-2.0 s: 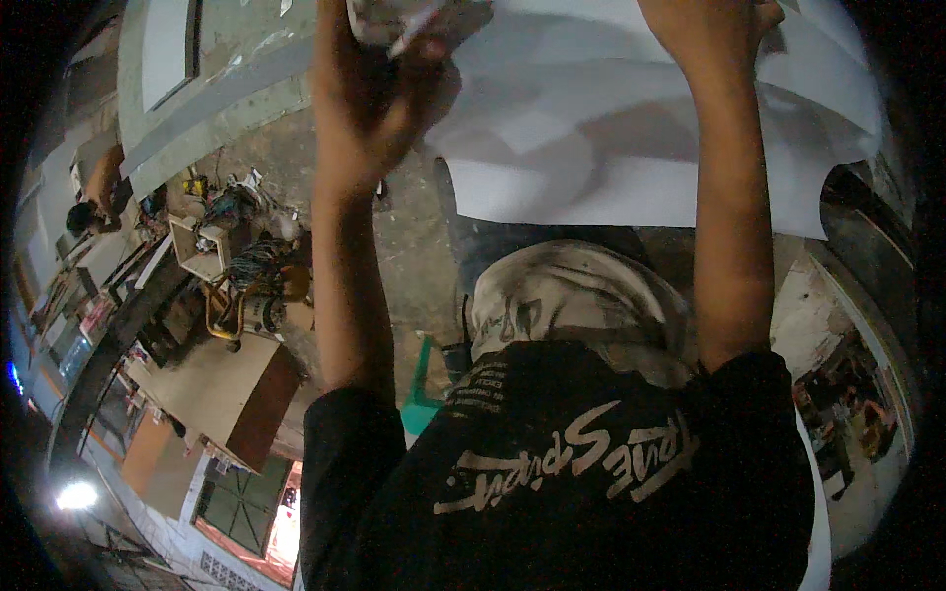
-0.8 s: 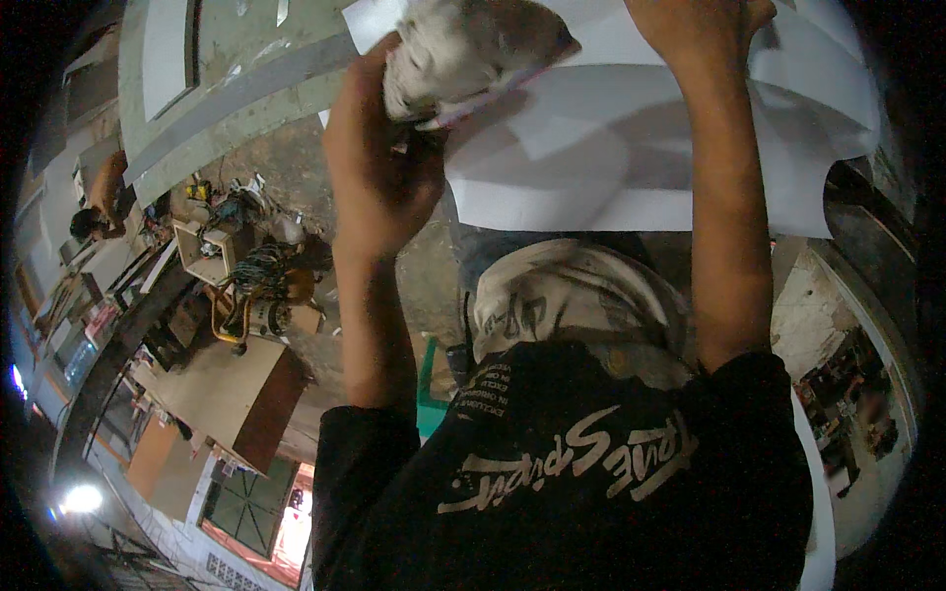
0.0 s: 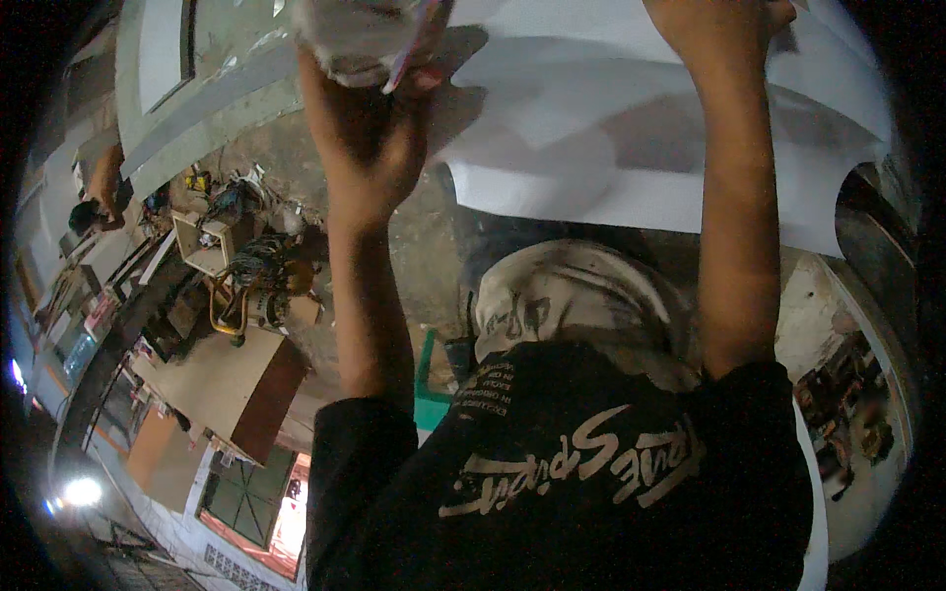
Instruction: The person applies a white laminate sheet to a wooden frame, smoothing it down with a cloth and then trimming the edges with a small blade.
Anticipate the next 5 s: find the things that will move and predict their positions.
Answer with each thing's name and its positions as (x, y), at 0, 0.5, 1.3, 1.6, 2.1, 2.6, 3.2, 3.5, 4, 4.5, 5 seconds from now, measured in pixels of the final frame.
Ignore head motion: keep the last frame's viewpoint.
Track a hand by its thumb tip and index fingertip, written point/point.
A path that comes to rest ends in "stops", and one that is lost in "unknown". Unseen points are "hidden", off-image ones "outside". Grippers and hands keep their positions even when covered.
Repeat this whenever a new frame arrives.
rolled grey cloth with red trim: (370, 37) (300, 119) (390, 35) (313, 35) (311, 103) (321, 102) (322, 103) (308, 0) (311, 39) (315, 65) (264, 117)
left hand: (440, 68)/(356, 0) (381, 145)/(317, 82) (411, 76)/(314, 25) (409, 82)/(322, 36) (407, 103)/(366, 62) (417, 101)/(367, 45) (415, 117)/(358, 66) (360, 34)/(295, 9) (406, 77)/(331, 45) (415, 111)/(335, 82) (349, 145)/(290, 110)

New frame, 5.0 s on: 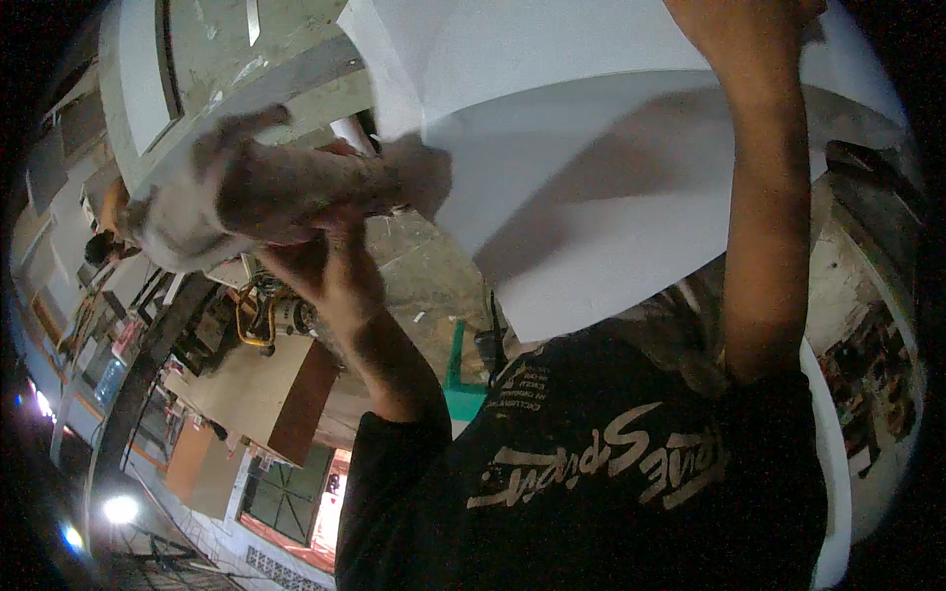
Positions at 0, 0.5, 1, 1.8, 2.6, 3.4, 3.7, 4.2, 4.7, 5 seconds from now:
rolled grey cloth with red trim: (248, 192) (335, 6) outside (156, 43) hidden hidden hidden hidden hidden hidden
small metal blade: (253, 21) (253, 21) (253, 21) (253, 21) (253, 21) (253, 21) (253, 21) (253, 21) (259, 3) (252, 3)
left hand: (343, 201)/(277, 170) (394, 30)/outside (393, 54)/(332, 8) (181, 77)/(154, 70) outside (351, 319)/(300, 213) (277, 312)/(205, 272) (134, 259)/(105, 220) (135, 257)/(128, 208) (180, 240)/(170, 192)
right hand: outside outside outside (763, 25)/(771, 23) (760, 216)/(735, 257) (275, 413)/(414, 163) (202, 322)/(234, 186) (162, 162)/(203, 102) outside (259, 10)/(265, 0)

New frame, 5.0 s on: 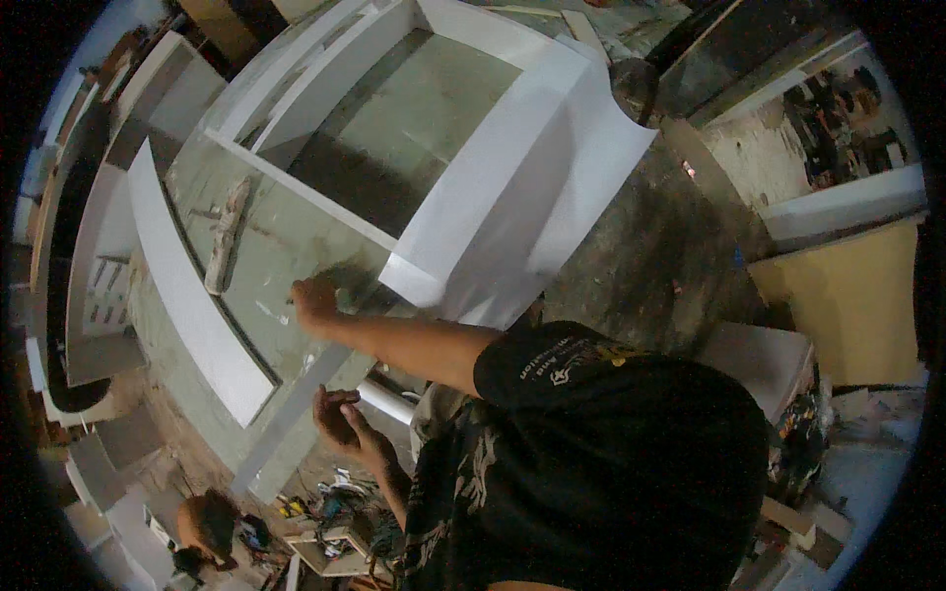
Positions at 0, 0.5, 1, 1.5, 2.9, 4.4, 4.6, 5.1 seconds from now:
small metal blade: (291, 300) (432, 257) (649, 148) (643, 127) (634, 143) hidden hidden hidden
left hand: (342, 405)/(321, 388) (419, 310)/(382, 294) (448, 259)/(424, 242) (528, 137)/(493, 81) (536, 141)/(497, 86) (395, 297)/(370, 287) (405, 301)/(377, 285) (407, 298)/(374, 281)
right hand: (300, 302)/(300, 296) (439, 251)/(442, 240) (645, 150)/(654, 147) (647, 122)/(647, 121) (630, 115)/(625, 117) (614, 91)/(614, 89) (620, 106)/(619, 104) (625, 115)/(623, 112)

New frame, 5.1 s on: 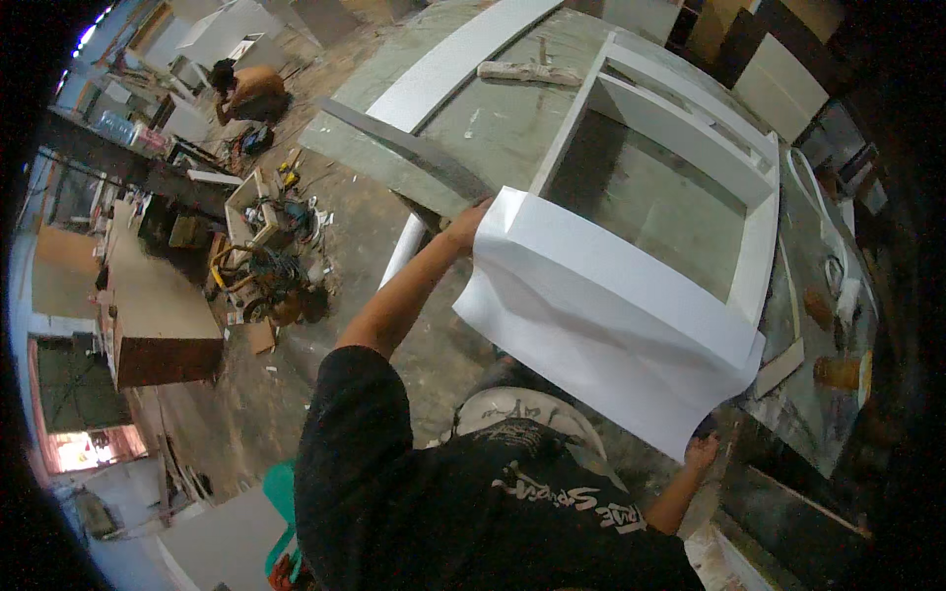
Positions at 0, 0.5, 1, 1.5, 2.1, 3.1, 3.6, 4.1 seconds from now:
long grey flexible strip: (411, 145) (408, 154) (385, 172) (375, 236) (420, 357) (142, 240) (252, 84) (388, 29)
left hand: (506, 240)/(517, 208) (508, 248)/(519, 211) (487, 256)/(496, 231) (459, 291)/(475, 268) (333, 312)/(337, 291) (104, 325)/(96, 324) (195, 236)/(184, 240) (331, 129)/(316, 130)
right hand: (714, 432)/(716, 431) (736, 428)/(739, 424) (716, 429)/(718, 423) (695, 434)/(694, 428) (586, 435)/(582, 430) (240, 153)/(241, 153) outside outside

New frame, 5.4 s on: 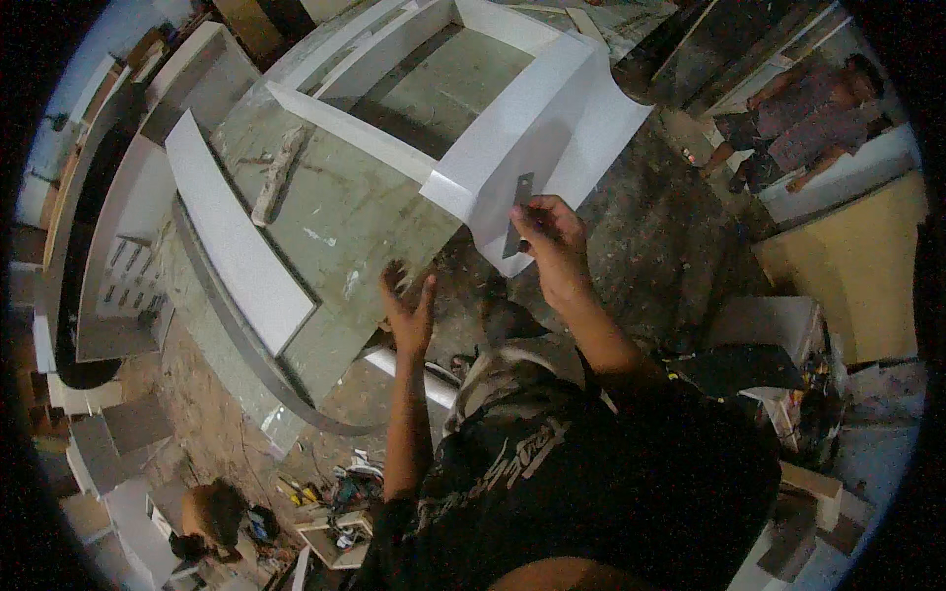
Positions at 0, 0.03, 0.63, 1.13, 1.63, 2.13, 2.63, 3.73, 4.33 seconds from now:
small metal blade: (519, 213) (520, 211) (488, 163) (422, 165) (422, 164) (425, 169) stops
left hand: (426, 279)/(391, 263) (432, 269)/(398, 254) (442, 193)/(423, 200) (429, 187)/(410, 185) (419, 179)/(406, 175) (426, 182)/(408, 174) (428, 176)/(412, 177) (439, 175)/(408, 175) (431, 188)/(409, 181)
right hand: (512, 212)/(519, 209) (517, 209)/(523, 207) (501, 167)/(499, 164) (426, 163)/(418, 150) (420, 166)/(414, 149) (436, 169)/(433, 150) (417, 166)/(432, 159) (427, 168)/(435, 168) (430, 162)/(436, 163)

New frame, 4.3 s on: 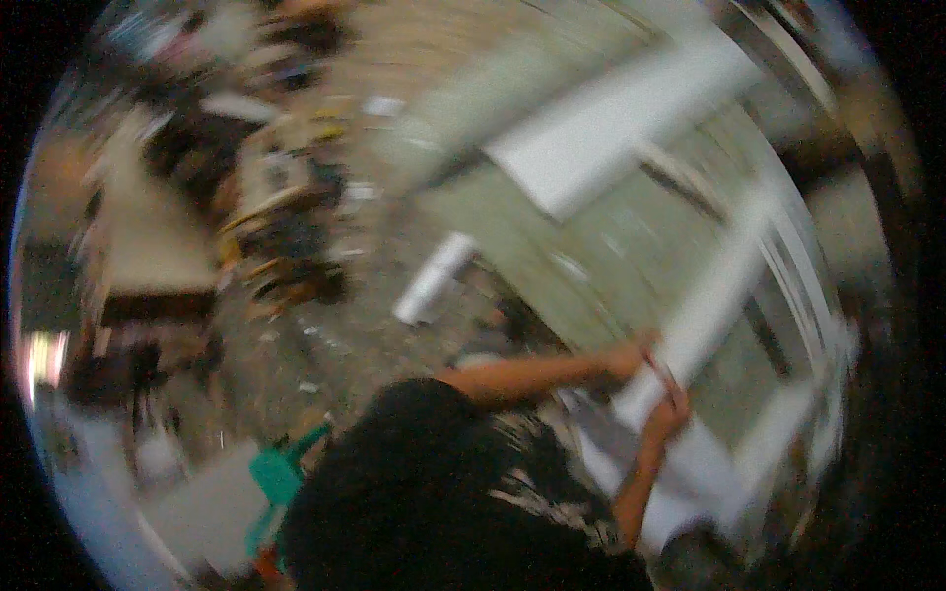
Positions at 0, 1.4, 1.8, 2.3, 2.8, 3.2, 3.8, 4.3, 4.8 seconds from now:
left hand: (645, 365)/(657, 340) (621, 358)/(627, 335) (617, 357)/(626, 335) (615, 360)/(626, 336) (631, 333)/(641, 319) (648, 346)/(659, 325) (644, 374)/(658, 337) (655, 380)/(665, 342) (660, 380)/(665, 344)
right hand: (673, 380)/(669, 382) (678, 356)/(672, 375) (675, 353)/(671, 365) (655, 352)/(655, 357) (644, 357)/(641, 358) (646, 362)/(645, 362) (659, 382)/(657, 390) (670, 384)/(667, 390) (671, 383)/(668, 386)

